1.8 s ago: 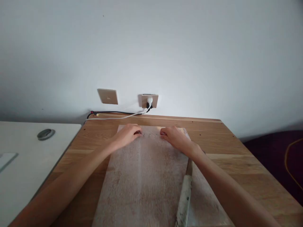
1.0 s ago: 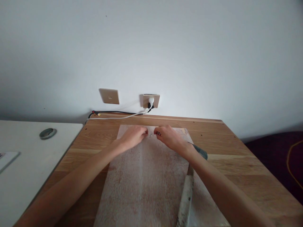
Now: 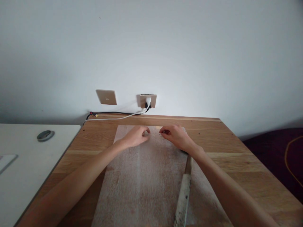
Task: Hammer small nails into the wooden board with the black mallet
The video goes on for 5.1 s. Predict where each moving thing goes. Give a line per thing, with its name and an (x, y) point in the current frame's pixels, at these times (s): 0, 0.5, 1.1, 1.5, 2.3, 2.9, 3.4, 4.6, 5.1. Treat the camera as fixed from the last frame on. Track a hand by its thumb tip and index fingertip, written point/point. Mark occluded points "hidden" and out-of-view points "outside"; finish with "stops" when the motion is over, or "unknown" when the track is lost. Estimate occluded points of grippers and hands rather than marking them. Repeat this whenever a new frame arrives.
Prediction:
wooden board: (153, 170) (153, 170) (153, 170) (153, 170) (150, 169) (110, 169) (131, 168) (150, 174) (150, 174)
black mallet: (187, 173) (187, 173) (187, 173) (187, 173) (187, 173) (187, 173) (187, 173) (200, 178) (203, 174)
bunch of small nails: (151, 134) (152, 135) (150, 141) (144, 159) stops
left hand: (148, 136)/(149, 136) (154, 127)/(154, 133) (156, 129)/(153, 139) (152, 124)/(157, 139) (103, 202)/(108, 184) (45, 186)/(56, 178) (83, 196)/(85, 185) (163, 154)/(161, 152) (165, 150)/(166, 153)
right hand: (163, 133)/(159, 135) (161, 133)/(156, 134) (168, 138)/(163, 140) (183, 153)/(179, 153) (202, 187)/(198, 178) (157, 186)/(153, 175) (181, 182)/(179, 173) (203, 184)/(201, 170) (200, 184)/(198, 172)

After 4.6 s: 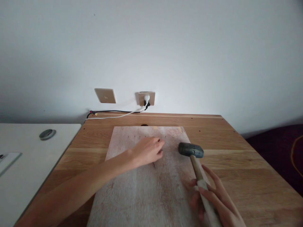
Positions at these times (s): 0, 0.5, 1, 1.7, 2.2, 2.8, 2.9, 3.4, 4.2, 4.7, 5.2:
black mallet: (198, 174) (202, 171) (203, 170) (205, 170) (200, 159) (193, 156) (193, 157) (193, 158) (200, 171) stops
small nail: (154, 165) (154, 165) (154, 165) (154, 165) (154, 165) (154, 165) (154, 165) (154, 165) (163, 143) (168, 132) (165, 133)
left hand: (161, 151)/(160, 149) (163, 147)/(165, 150) (174, 135)/(178, 135) (172, 138)/(175, 137) (173, 138)/(175, 136) (172, 138)/(176, 133) (172, 138)/(175, 133) (173, 138)/(175, 132) (156, 167)/(156, 178) (165, 135)/(170, 136) (166, 135)/(169, 135)
right hand: (201, 181)/(200, 167) (198, 181)/(197, 169) (201, 181)/(199, 166) (200, 176)/(197, 168) (195, 163)/(193, 155) (189, 161)/(189, 151) (188, 160)/(188, 151) (188, 161)/(189, 151) (196, 175)/(198, 166) stops

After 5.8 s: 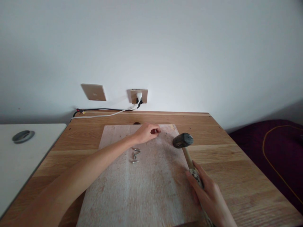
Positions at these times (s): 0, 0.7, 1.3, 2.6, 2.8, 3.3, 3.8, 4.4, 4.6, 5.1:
black mallet: (191, 166) (191, 166) (179, 152) (182, 167) (181, 166) (181, 166) (181, 164) (169, 156) (169, 156) (171, 167)
left hand: (157, 134)/(160, 135) (157, 135)/(160, 135) (157, 135)/(161, 129) (136, 152)/(139, 153) (136, 152)/(138, 155) (149, 134)/(153, 134) (151, 136)/(153, 136) (150, 136)/(155, 128) (150, 136)/(155, 128) (136, 156)/(137, 160)
right hand: (188, 171)/(188, 163) (188, 171)/(187, 163) (174, 156)/(176, 146) (177, 170)/(179, 161) (177, 170)/(179, 161) (178, 170)/(179, 162) (176, 169)/(179, 158) (164, 159)/(166, 150) (163, 159)/(165, 150) (168, 173)/(170, 162)

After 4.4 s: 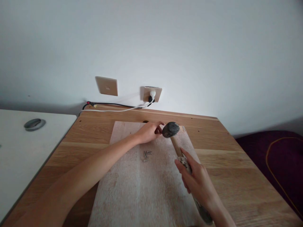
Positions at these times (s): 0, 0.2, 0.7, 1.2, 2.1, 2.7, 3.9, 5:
black mallet: (180, 157) (181, 158) (182, 168) (183, 169) (184, 168) (184, 167) (172, 157) (182, 173)
left hand: (160, 135)/(165, 127) (160, 135)/(166, 128) (148, 154)/(149, 159) (150, 154)/(147, 156) (153, 132)/(157, 133) (155, 134)/(157, 135) (151, 134)/(157, 130) (146, 133)/(150, 134)
right hand: (177, 160)/(176, 150) (176, 160)/(176, 151) (180, 174)/(179, 163) (181, 173)/(179, 163) (182, 172)/(179, 163) (180, 171)/(178, 161) (168, 160)/(169, 151) (180, 178)/(178, 167)

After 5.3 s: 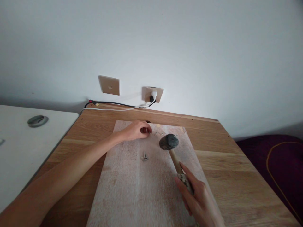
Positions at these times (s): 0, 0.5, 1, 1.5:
black mallet: (180, 172) (170, 153) (168, 154) (166, 155)
left hand: (146, 134)/(150, 134) (148, 133)/(153, 129) stops
right hand: (177, 175)/(176, 164) (165, 156)/(165, 147) (163, 156)/(164, 147) (162, 158)/(162, 149)

